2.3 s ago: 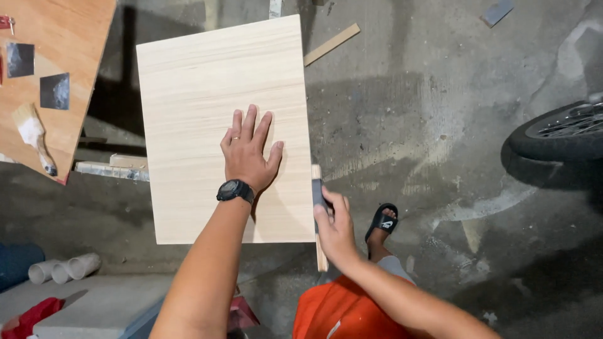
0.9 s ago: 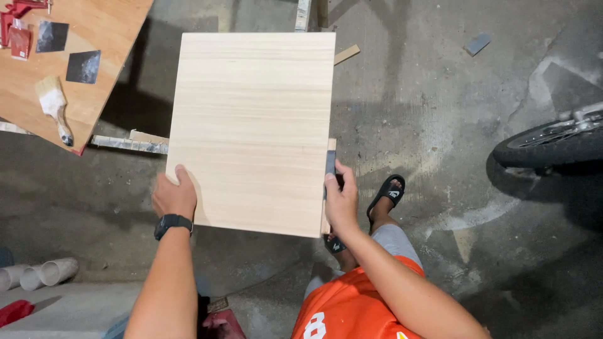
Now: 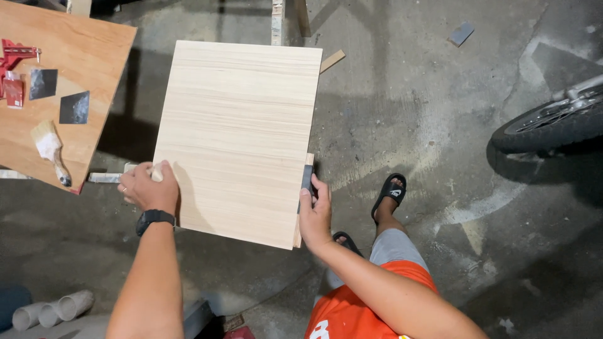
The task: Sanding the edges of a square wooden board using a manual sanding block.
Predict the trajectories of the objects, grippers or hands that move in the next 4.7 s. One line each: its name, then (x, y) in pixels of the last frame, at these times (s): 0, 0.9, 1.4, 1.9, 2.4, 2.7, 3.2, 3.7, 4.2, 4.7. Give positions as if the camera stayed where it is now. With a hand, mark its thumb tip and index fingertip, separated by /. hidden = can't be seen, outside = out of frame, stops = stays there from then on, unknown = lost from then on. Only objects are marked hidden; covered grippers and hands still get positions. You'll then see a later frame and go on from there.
wooden sanding block with gray sandpaper: (304, 199) (306, 198) (304, 202) (304, 206) (303, 213) (311, 155) (313, 143) (314, 142) (314, 138) (316, 133)
left hand: (166, 166)/(151, 167) (266, 121)/(246, 100) stops
right hand: (307, 191)/(313, 176) (306, 185)/(312, 175) (307, 191)/(313, 177) (304, 198)/(309, 184) (306, 206)/(310, 193) (313, 143)/(318, 135) (315, 132)/(322, 123) (316, 131)/(322, 124) (316, 126)/(323, 118) (317, 121)/(323, 113)

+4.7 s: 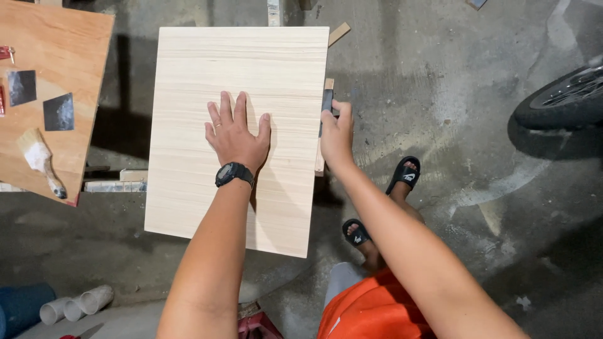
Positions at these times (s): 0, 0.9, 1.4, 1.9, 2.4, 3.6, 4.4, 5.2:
wooden sanding block with gray sandpaper: (325, 126) (321, 160) (318, 192) (317, 200) (316, 207) (322, 146) (320, 176) (319, 175)
right hand: (326, 114)/(332, 102) (321, 147)/(325, 136) (318, 180)/(322, 167) (323, 191)/(327, 174) (318, 199)/(322, 184) (321, 132)/(326, 122) (320, 166)/(322, 152) (319, 164)/(322, 153)

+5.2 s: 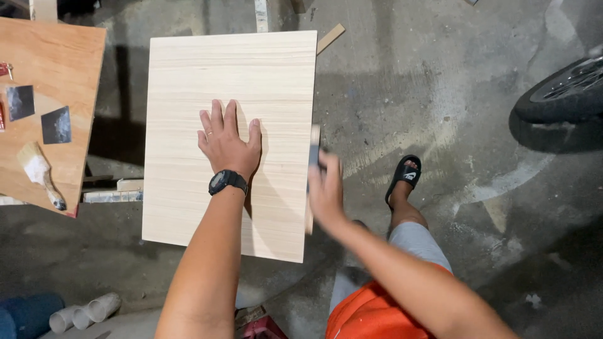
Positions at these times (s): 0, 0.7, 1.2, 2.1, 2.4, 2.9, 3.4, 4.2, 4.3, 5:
wooden sanding block with gray sandpaper: (313, 177) (317, 128) (316, 124) (308, 254) (313, 178) (313, 178) (312, 207) (308, 253) (312, 203) (314, 151)
left hand: (256, 123)/(233, 103) (256, 123)/(233, 103) (255, 124)/(232, 105) (255, 123)/(232, 104) (255, 124)/(232, 106) (252, 124)/(232, 105) (252, 123)/(232, 106) (256, 121)/(233, 105) (255, 122)/(234, 105) (275, 111)/(237, 101)
right hand: (312, 166)/(315, 155) (317, 116)/(322, 105) (318, 113)/(322, 103) (310, 244)/(315, 226) (314, 167)/(320, 155) (316, 167)/(320, 158) (315, 196)/(319, 186) (311, 242)/(314, 226) (312, 190)/(315, 179) (315, 139)/(321, 128)

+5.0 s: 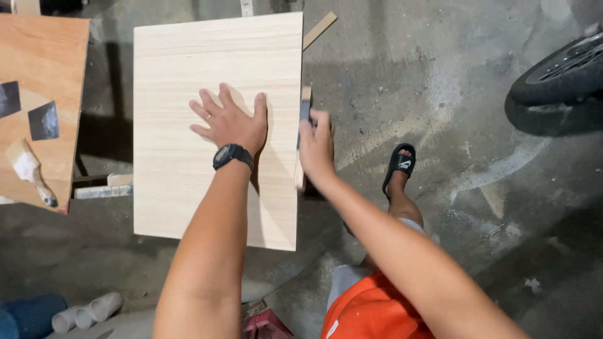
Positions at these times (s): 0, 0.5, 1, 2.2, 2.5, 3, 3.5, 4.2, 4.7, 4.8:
wooden sanding block with gray sandpaper: (303, 137) (304, 110) (307, 103) (306, 118) (307, 137) (305, 152) (306, 157) (304, 106) (304, 126) (306, 114)
right hand: (303, 124)/(310, 113) (306, 94)/(312, 84) (304, 90)/(311, 80) (304, 103)/(308, 94) (305, 122)/(308, 114) (304, 137)/(308, 127) (309, 145)/(312, 132) (308, 91)/(309, 82) (305, 112)/(305, 105) (308, 96)/(310, 90)

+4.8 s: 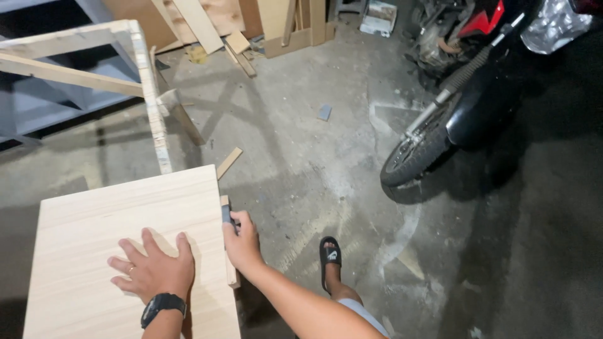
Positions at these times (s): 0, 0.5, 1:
right hand: (228, 224)/(229, 218) (225, 218)/(228, 210) (229, 236)/(227, 230)

